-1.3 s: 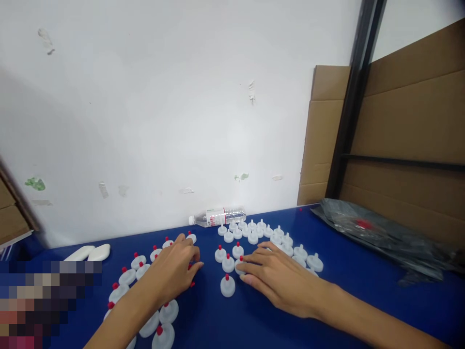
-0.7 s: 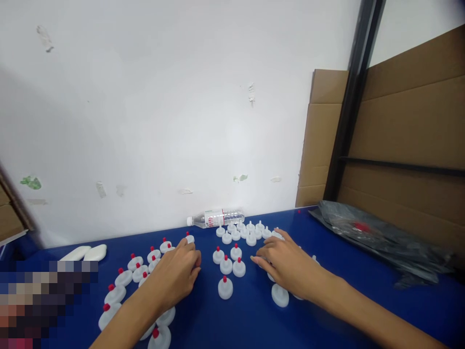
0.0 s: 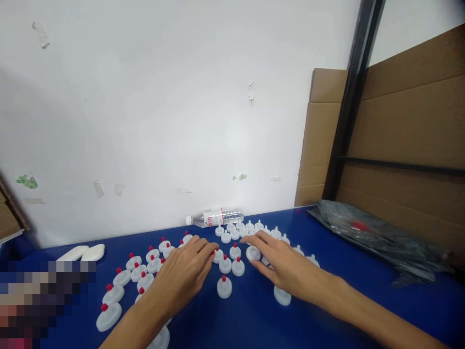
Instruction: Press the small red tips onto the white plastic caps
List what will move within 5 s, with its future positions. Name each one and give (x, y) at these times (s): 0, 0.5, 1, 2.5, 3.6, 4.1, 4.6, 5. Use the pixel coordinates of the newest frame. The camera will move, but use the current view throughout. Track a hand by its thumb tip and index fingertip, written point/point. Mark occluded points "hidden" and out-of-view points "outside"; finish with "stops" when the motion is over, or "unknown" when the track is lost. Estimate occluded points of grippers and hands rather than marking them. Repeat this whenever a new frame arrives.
white plastic cap: (253, 254) (242, 268) (244, 267) (246, 295) stops
white plastic cap: hidden hidden hidden (275, 274) (254, 262) (248, 261) (246, 265) (248, 269)
left hand: (212, 252)/(219, 250) (225, 266)/(238, 265) (229, 269)/(243, 268) (243, 289)/(244, 298) (191, 269)/(192, 272) (197, 257)/(200, 263) (223, 262)/(238, 260) (221, 267)/(245, 265)
right hand: (256, 260)/(241, 242) (245, 279)/(229, 254) (246, 280)/(230, 250) (258, 245)/(284, 271) (258, 270)/(253, 258) (249, 270)/(242, 254) (248, 275)/(239, 257) (243, 285)/(240, 264)

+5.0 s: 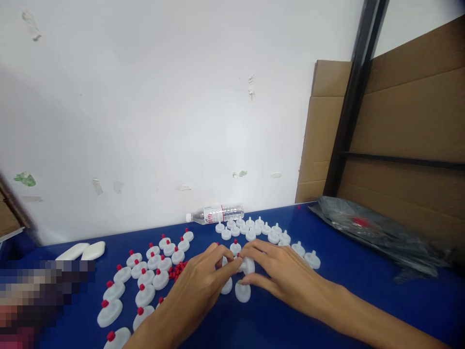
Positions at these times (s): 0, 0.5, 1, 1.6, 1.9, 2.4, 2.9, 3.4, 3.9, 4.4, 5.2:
white plastic cap: (247, 266) (248, 267) (247, 277) (257, 255) (252, 272) stops
white plastic cap: hidden hidden hidden hidden hidden (270, 260) (256, 245) (245, 253) (246, 253) (247, 253) (244, 267)
left hand: (220, 264)/(243, 262) (233, 263)/(233, 284) (237, 267)/(234, 290) (195, 268)/(191, 278) (186, 280)/(188, 283) (194, 270)/(194, 275) (214, 261)/(220, 265) (233, 269)/(241, 264) (233, 257)/(233, 265) (235, 257)/(233, 262) (233, 267)/(230, 291)
right hand: (242, 281)/(239, 261) (242, 285)/(234, 258) (244, 296)/(237, 273) (250, 256)/(249, 256) (250, 265)/(249, 263) (262, 261)/(258, 255) (254, 251)/(244, 239) (248, 260)/(238, 246) (248, 261)/(241, 244) (247, 264)/(243, 248) (245, 279)/(239, 257)

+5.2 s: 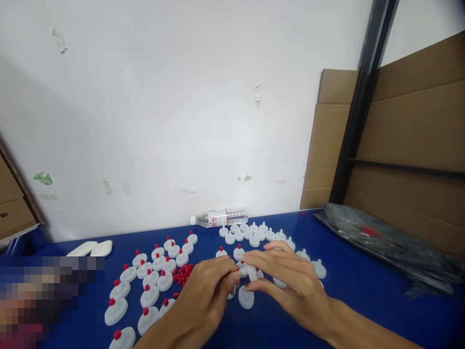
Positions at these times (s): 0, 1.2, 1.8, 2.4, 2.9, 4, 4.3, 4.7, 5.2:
white plastic cap: (251, 271) (260, 262) stops
white plastic cap: hidden (285, 267) (267, 249) (257, 256) (253, 267) (255, 270) (254, 266) (273, 239) (264, 254)
small red tip: hidden hidden hidden hidden (239, 262) (241, 264) (241, 263) (261, 237) (265, 246)
left hand: (239, 271)/(236, 295) (194, 271)/(192, 276) (187, 264)/(188, 275) (186, 270)/(188, 279) (234, 263)/(239, 263) (241, 266)/(240, 294) (240, 266)/(241, 282) (193, 254)/(194, 262) (190, 267)/(191, 270)
right hand: (251, 283)/(245, 261) (273, 282)/(272, 266) (266, 253)/(255, 243) (257, 261)/(247, 246) (250, 280)/(240, 260) (253, 283)/(249, 274) (253, 275)/(242, 258) (267, 239)/(264, 237) (273, 250)/(275, 246)

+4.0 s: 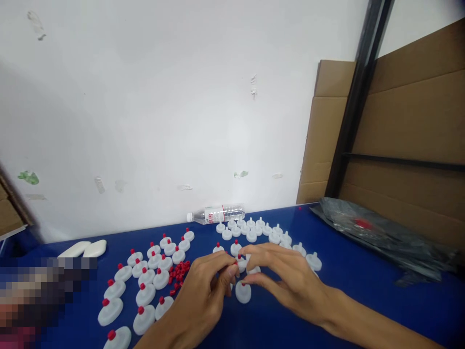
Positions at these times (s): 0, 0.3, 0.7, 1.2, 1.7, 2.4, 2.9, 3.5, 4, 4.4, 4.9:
white plastic cap: (251, 266) (250, 262) (269, 234) (260, 249) stops
white plastic cap: hidden hidden hidden (284, 260) (274, 252) (261, 234) (245, 265) (247, 266) (249, 262) (247, 262) (248, 270)
small red tip: (237, 261) (237, 259) (258, 232) (261, 241) stops
small red tip: hidden hidden hidden hidden hidden hidden (229, 257) (234, 257) (239, 256) (235, 260) hidden
left hand: (237, 263)/(236, 290) (236, 263)/(237, 278) (189, 251)/(190, 259) (186, 264)/(188, 268) (184, 263)/(188, 270) (184, 266)/(188, 274) (225, 265)/(231, 268) (227, 269)/(247, 270) (232, 263)/(242, 260) (233, 262)/(238, 262) (237, 266)/(230, 297)
right hand: (249, 279)/(245, 270) (249, 271)/(237, 254) (263, 234)/(260, 232) (269, 245)/(272, 241) (274, 250)/(266, 245) (260, 237)/(254, 232) (245, 280)/(229, 253) (246, 283)/(230, 251) (243, 283)/(237, 247) (248, 275)/(240, 247) (252, 278)/(240, 257)

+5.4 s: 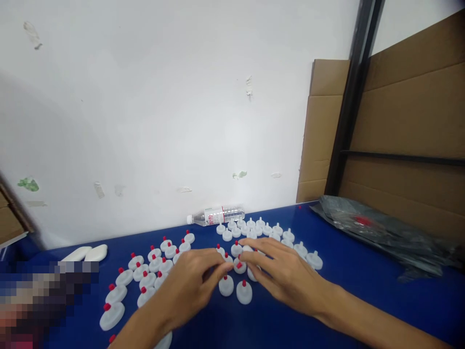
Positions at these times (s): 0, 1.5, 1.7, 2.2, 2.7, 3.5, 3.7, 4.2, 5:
white plastic cap: (248, 254) (266, 263) stops
white plastic cap: hidden hidden (285, 247) (282, 248) (271, 243) (245, 262) (248, 260) (249, 262) (250, 273)
small red tip: hidden hidden hidden hidden hidden hidden hidden (239, 255) (239, 265)
left hand: (228, 261)/(220, 281) (201, 249)/(200, 257) (203, 252)/(202, 259) (210, 255)/(211, 260) (212, 261)/(222, 261) (220, 268)/(240, 259) (217, 268)/(238, 259) (216, 267)/(238, 256) (230, 274)/(235, 290)
right hand: (252, 265)/(239, 260) (265, 238)/(273, 247) (277, 222)/(284, 229) (285, 249)/(290, 252) (273, 247)/(269, 237) (244, 275)/(237, 257) (246, 272)/(238, 252) (247, 276)/(237, 251) (249, 290)/(234, 259)

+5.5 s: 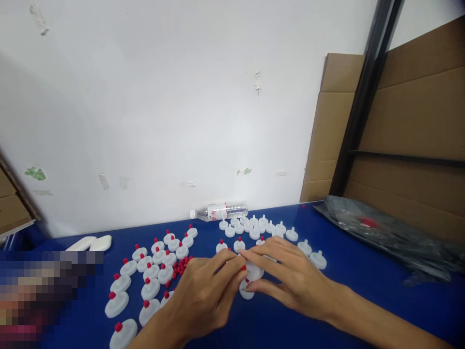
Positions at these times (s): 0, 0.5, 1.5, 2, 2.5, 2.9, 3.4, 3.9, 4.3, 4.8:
white plastic cap: (253, 271) (216, 266) (219, 268) (219, 268) (219, 268) (219, 268) (219, 268) hidden hidden hidden
white plastic cap: (302, 283) (302, 283) (286, 281) (263, 257) (256, 253) (255, 255) (254, 252) (252, 256) (251, 263) (251, 262)
small red tip: (244, 268) (233, 264) (219, 260) (219, 260) (219, 260) (219, 260) (219, 260) hidden hidden hidden
small red tip: hidden hidden hidden hidden (205, 259) (205, 263) (206, 265) (229, 258) hidden hidden
left hand: (237, 271)/(247, 271) (215, 255)/(207, 269) (191, 257)/(191, 259) (192, 255)/(195, 257) (200, 260)/(201, 264) (199, 266)/(201, 269) (202, 267)/(203, 269) (227, 263)/(224, 267) (228, 264)/(233, 268) (227, 264)/(233, 264)
right hand: (250, 286)/(240, 253) (275, 278)/(287, 279) (291, 286)/(286, 279) (264, 263)/(263, 255) (257, 260)/(248, 245) (254, 262)/(247, 247) (254, 258)/(247, 242) (252, 266)/(243, 249) (252, 274)/(241, 253) (252, 273)/(241, 252)

